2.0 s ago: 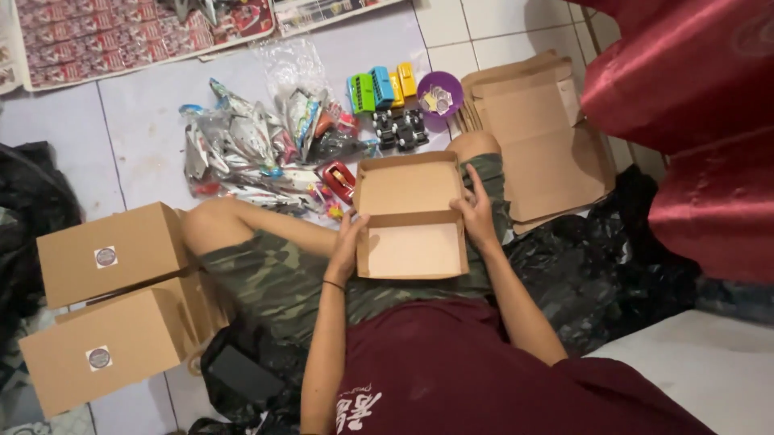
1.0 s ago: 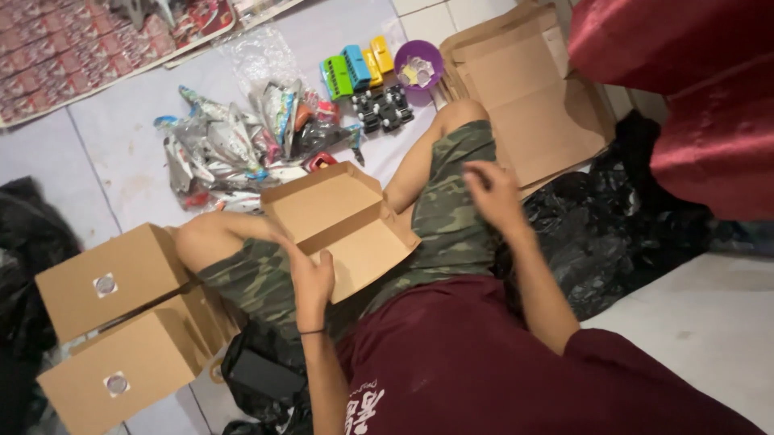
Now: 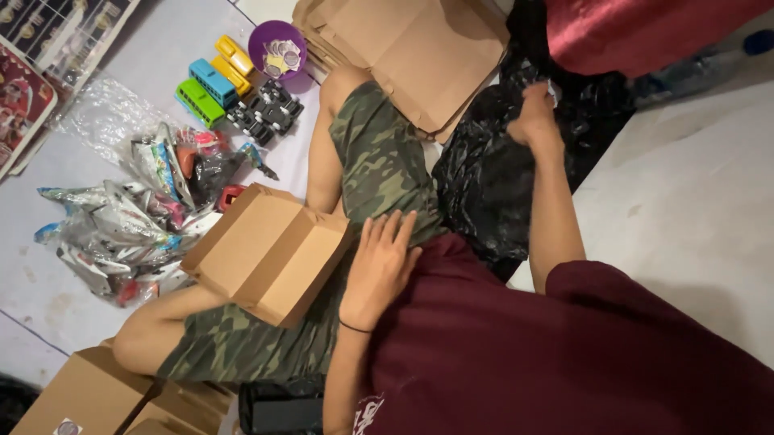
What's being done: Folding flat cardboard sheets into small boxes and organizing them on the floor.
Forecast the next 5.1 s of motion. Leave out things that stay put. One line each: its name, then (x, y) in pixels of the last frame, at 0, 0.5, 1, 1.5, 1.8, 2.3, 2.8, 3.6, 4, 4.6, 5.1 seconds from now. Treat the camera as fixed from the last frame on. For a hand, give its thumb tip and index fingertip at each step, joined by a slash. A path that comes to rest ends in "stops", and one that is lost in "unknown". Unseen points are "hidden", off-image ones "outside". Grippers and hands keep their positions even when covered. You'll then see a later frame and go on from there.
small black plastic bag: (522, 103) (347, 147) (266, 192) (217, 213) (200, 237) (189, 240) (199, 236) (210, 253) (213, 221) (188, 197) (199, 211)
left hand: (419, 250)/(412, 212) (375, 237)/(292, 208) (209, 269)/(177, 258) (106, 311)/(86, 296) (86, 318)/(74, 320) (87, 321)/(63, 338) (82, 334)/(70, 316) (66, 287)/(85, 273) (116, 313)/(111, 280) (173, 261)/(148, 256) (173, 278)/(148, 276)
right hand: (503, 131)/(542, 87) (377, 86)/(389, 51) (337, 124)/(346, 115) (315, 136)/(337, 91) (272, 154)/(292, 123) (276, 160)/(279, 142) (287, 133)/(276, 102) (297, 274)/(239, 191) (276, 182)/(265, 156) (308, 215)/(270, 120) (295, 153)/(290, 139)

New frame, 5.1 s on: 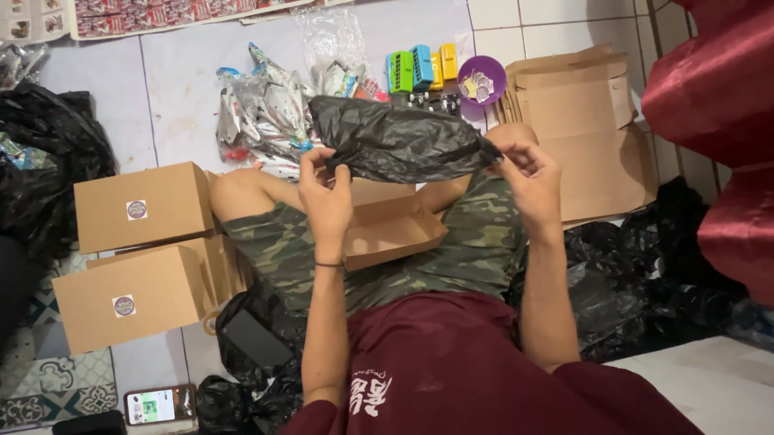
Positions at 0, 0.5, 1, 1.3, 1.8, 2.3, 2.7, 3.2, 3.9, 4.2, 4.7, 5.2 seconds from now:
small black plastic bag: (402, 141) (395, 150) (394, 147) (397, 148) (417, 179) (421, 198) (424, 200) (387, 180) (355, 201) (366, 197) (386, 177) (392, 161)
left hand: (342, 170)/(331, 155) (334, 173)/(324, 164) (321, 176)/(310, 174) (316, 179)/(308, 169) (321, 187)/(334, 170) (324, 217)/(341, 199) (356, 217)/(353, 196) (343, 204)/(337, 189) (332, 235)/(333, 205) (316, 207)/(300, 169) (327, 161)/(307, 137) (316, 125)/(311, 117)
right hand: (496, 155)/(500, 144) (475, 155)/(482, 142) (491, 160)/(495, 142) (513, 155)/(509, 137) (523, 159)/(514, 139) (530, 176)/(525, 147) (551, 210)/(541, 196) (503, 186)/(490, 152) (357, 143)/(343, 112) (389, 141)/(375, 114) (423, 114)/(426, 98) (452, 94)/(455, 81)

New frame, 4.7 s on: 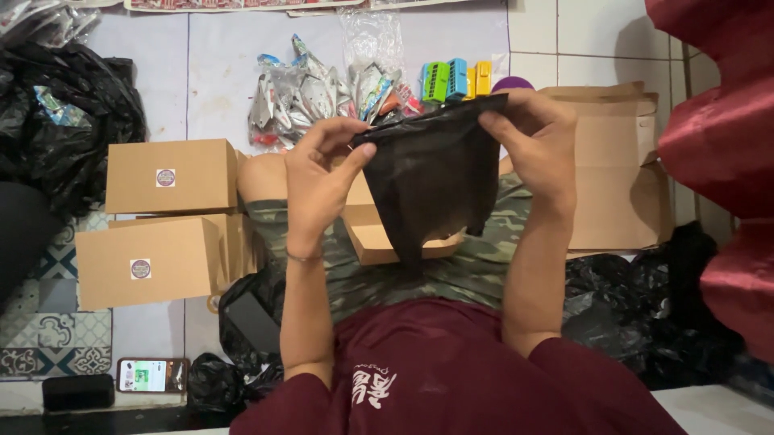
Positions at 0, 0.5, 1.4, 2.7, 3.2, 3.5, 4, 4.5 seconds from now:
small black plastic bag: (429, 172) (438, 157) (449, 166) (325, 217) (328, 220) (328, 218) (335, 215) (335, 215)
black toy chassis with white wheels: hidden hidden hidden (486, 122) (475, 124) (476, 124) (479, 125) (472, 185)
left hand: (378, 147)/(363, 121) (376, 111)/(373, 102) (378, 227)/(379, 229) (272, 254)/(283, 224) (294, 252)/(273, 229) (291, 263)/(246, 243) (321, 221)/(279, 197) (487, 235)/(444, 159)
right hand: (477, 115)/(483, 100) (509, 100)/(516, 86) (532, 190)/(472, 172) (490, 164)/(496, 154) (462, 145)/(479, 129) (464, 145)/(480, 132) (468, 138)/(481, 140) (478, 203)/(476, 190)

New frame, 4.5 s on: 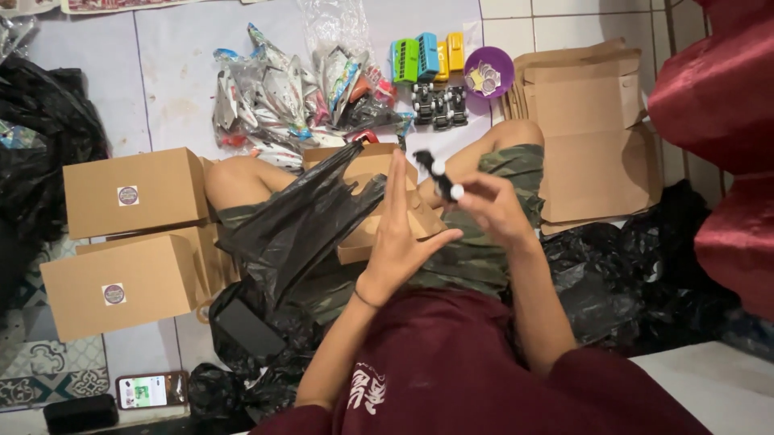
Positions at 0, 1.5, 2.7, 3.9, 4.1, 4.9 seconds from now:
black toy chassis with white wheels: (438, 176) (422, 202) (426, 204) (417, 202) (418, 203) (403, 200)
left hand: (457, 228)/(402, 155) (443, 233)/(389, 147) (448, 238)/(397, 153) (442, 234)/(388, 150) (445, 239)/(390, 152) (432, 244)/(385, 152)
right hand: (447, 194)/(445, 179) (436, 179)/(434, 184) (444, 177)/(433, 190) (439, 177)/(429, 173) (432, 174)/(432, 196) (424, 203)/(406, 205)

